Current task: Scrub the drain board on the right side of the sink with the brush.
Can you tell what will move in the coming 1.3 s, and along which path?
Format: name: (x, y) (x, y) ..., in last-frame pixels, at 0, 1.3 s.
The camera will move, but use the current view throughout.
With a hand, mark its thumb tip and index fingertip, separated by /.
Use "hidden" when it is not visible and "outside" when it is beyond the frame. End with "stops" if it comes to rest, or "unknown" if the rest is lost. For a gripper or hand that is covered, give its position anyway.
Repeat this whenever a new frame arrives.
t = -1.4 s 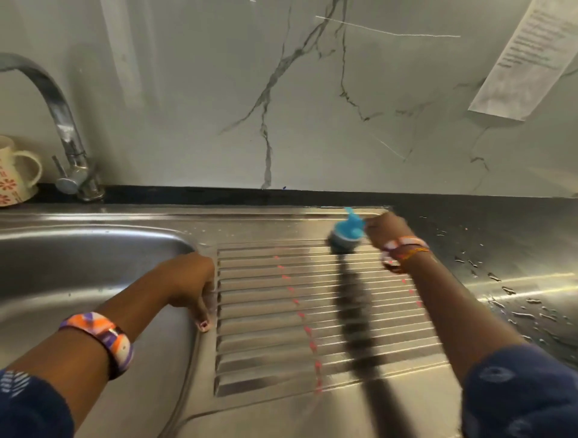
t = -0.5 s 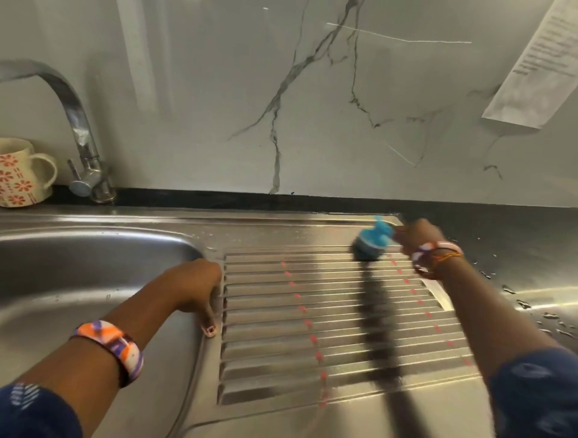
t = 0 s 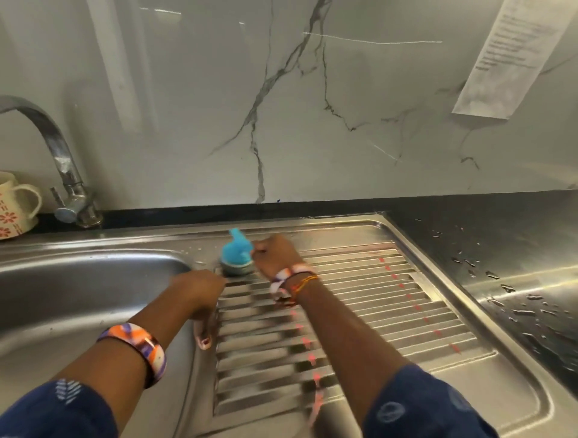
blue scrub brush: (238, 253) (334, 243)
left hand: (215, 308)/(218, 295) (208, 344)/(208, 318)
right hand: (256, 247)/(255, 247) (361, 230)/(364, 236)

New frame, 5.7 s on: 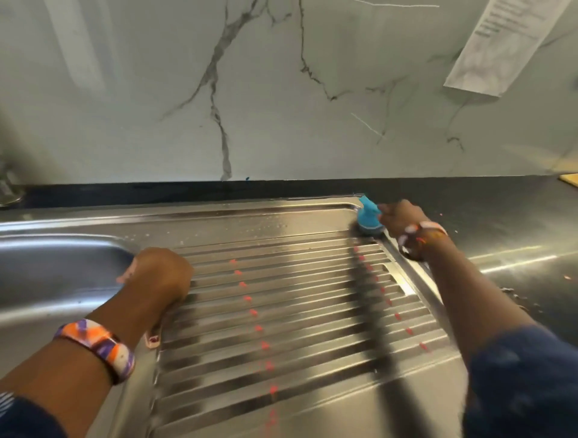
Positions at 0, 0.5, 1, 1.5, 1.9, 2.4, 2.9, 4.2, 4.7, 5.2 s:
blue scrub brush: (369, 218) (187, 253) (370, 233) (299, 240) (344, 246) (357, 240) (348, 237) (343, 250) (322, 252) (241, 273)
left hand: (178, 286)/(174, 279) (162, 337)/(152, 295) (160, 333)/(155, 297) (162, 327)/(153, 303) (168, 331)/(163, 306) (172, 325)/(169, 295) (173, 324)/(168, 300) (169, 332)/(141, 326) (171, 329)/(146, 326) (172, 324)/(161, 311)
right hand: (393, 222)/(390, 215) (207, 249)/(207, 244) (373, 233)/(375, 234) (317, 237)/(315, 232) (361, 242)/(362, 241) (378, 235)/(382, 234) (357, 232)/(363, 232) (345, 247)/(351, 248) (327, 244)/(340, 247) (277, 259)/(290, 258)

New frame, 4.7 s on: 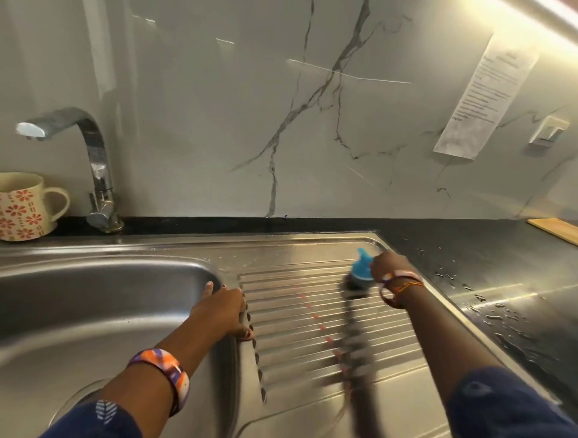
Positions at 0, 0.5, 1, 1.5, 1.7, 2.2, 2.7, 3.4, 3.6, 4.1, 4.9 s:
blue scrub brush: (362, 269) (304, 284) (276, 290) (304, 291) (289, 294) (295, 306) (364, 292) (404, 277) (382, 254) (390, 266) (388, 255)
left hand: (253, 328)/(240, 322) (254, 324)/(244, 314) (255, 323)/(247, 311) (254, 325)/(244, 317) (253, 327)/(243, 319) (255, 326)/(241, 322) (253, 327)/(242, 318) (249, 325)/(250, 307) (250, 323)/(254, 299) stops
right hand: (368, 262)/(375, 266) (334, 272)/(339, 273) (290, 278)/(291, 279) (312, 288)/(311, 288) (315, 285)/(314, 283) (312, 304)/(306, 296) (360, 289)/(358, 288) (414, 271)/(416, 270) (390, 250)/(392, 251) (395, 255)/(396, 257) (395, 251)/(397, 251)

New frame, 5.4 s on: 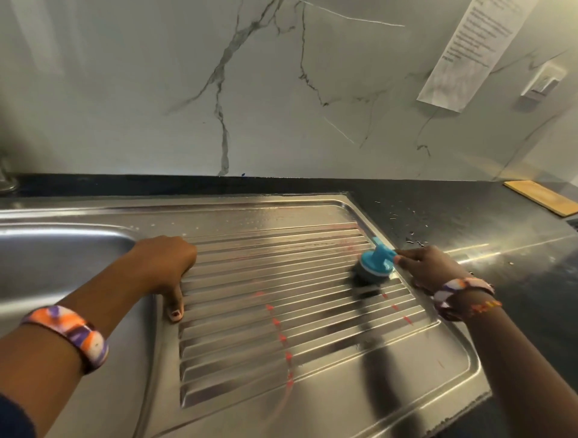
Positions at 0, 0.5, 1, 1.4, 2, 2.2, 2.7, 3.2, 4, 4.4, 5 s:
blue scrub brush: (377, 262) (230, 256) (354, 238) (257, 253) (218, 277) (291, 262) (254, 285) (400, 264) (402, 263) (225, 282) (252, 272)
left hand: (183, 314)/(177, 281) (187, 308)/(190, 274) (186, 309)/(187, 275) (182, 313)/(176, 282) (180, 309)/(175, 288) (197, 315)/(182, 301) (208, 352)/(188, 329) (212, 349)/(192, 300) (209, 348)/(187, 312) (203, 351)/(188, 323) (199, 344)/(170, 332)
right hand: (393, 253)/(390, 252) (262, 251)/(253, 242) (365, 239)/(366, 236) (277, 250)/(268, 237) (237, 276)/(231, 264) (314, 256)/(306, 248) (253, 296)/(259, 282) (423, 263)/(416, 261) (422, 256)/(425, 259) (326, 252)/(324, 241) (276, 264)/(270, 258)

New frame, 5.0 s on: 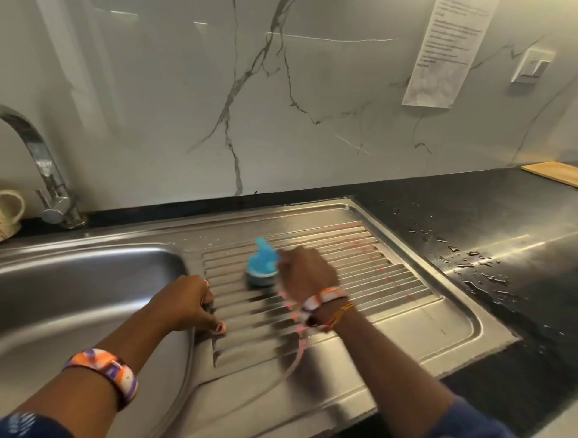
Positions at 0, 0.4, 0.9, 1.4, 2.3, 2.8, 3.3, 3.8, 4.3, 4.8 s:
blue scrub brush: (263, 263) (371, 234) (238, 257) (328, 243) (278, 248) (348, 212) (383, 252) (335, 270) (287, 285) (393, 257)
left hand: (227, 325)/(203, 314) (226, 321)/(214, 282) (226, 321)/(206, 314) (226, 323)/(202, 312) (226, 325)/(209, 307) (224, 331)/(207, 307) (228, 327)/(208, 309) (220, 367)/(204, 328) (221, 359)/(206, 334) (224, 358)/(207, 337)
right hand: (281, 254)/(277, 251) (384, 224)/(390, 227) (266, 245)/(259, 235) (342, 229)/(342, 228) (287, 244)/(284, 241) (360, 203)/(362, 203) (390, 252)/(387, 247) (355, 270)/(348, 260) (281, 298)/(283, 283) (408, 252)/(412, 249)

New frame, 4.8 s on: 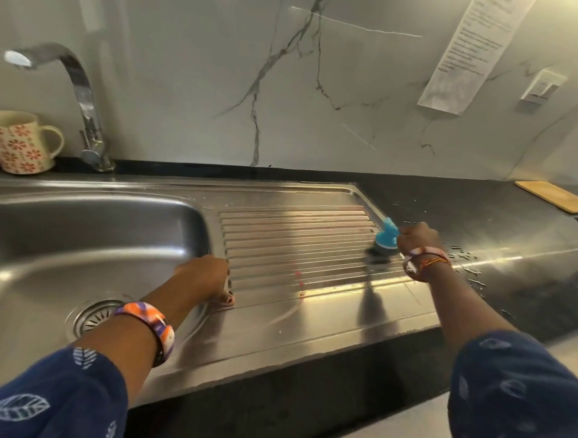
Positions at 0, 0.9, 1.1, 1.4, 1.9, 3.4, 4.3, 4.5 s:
blue scrub brush: (387, 237) (369, 237) (246, 247) (357, 240) (239, 247) outside (223, 166) (319, 227)
left hand: (237, 295)/(222, 279) (234, 297)/(217, 282) (233, 297)/(216, 282) (232, 299)/(214, 286) (179, 281)/(160, 247) outside (173, 278)/(163, 260) (233, 293)/(226, 271)
right hand: (401, 233)/(405, 233) (376, 227)/(374, 229) (298, 237)/(297, 227) (375, 238)/(371, 236) (252, 240)/(247, 231) outside (271, 181)/(268, 191) (347, 230)/(337, 231)

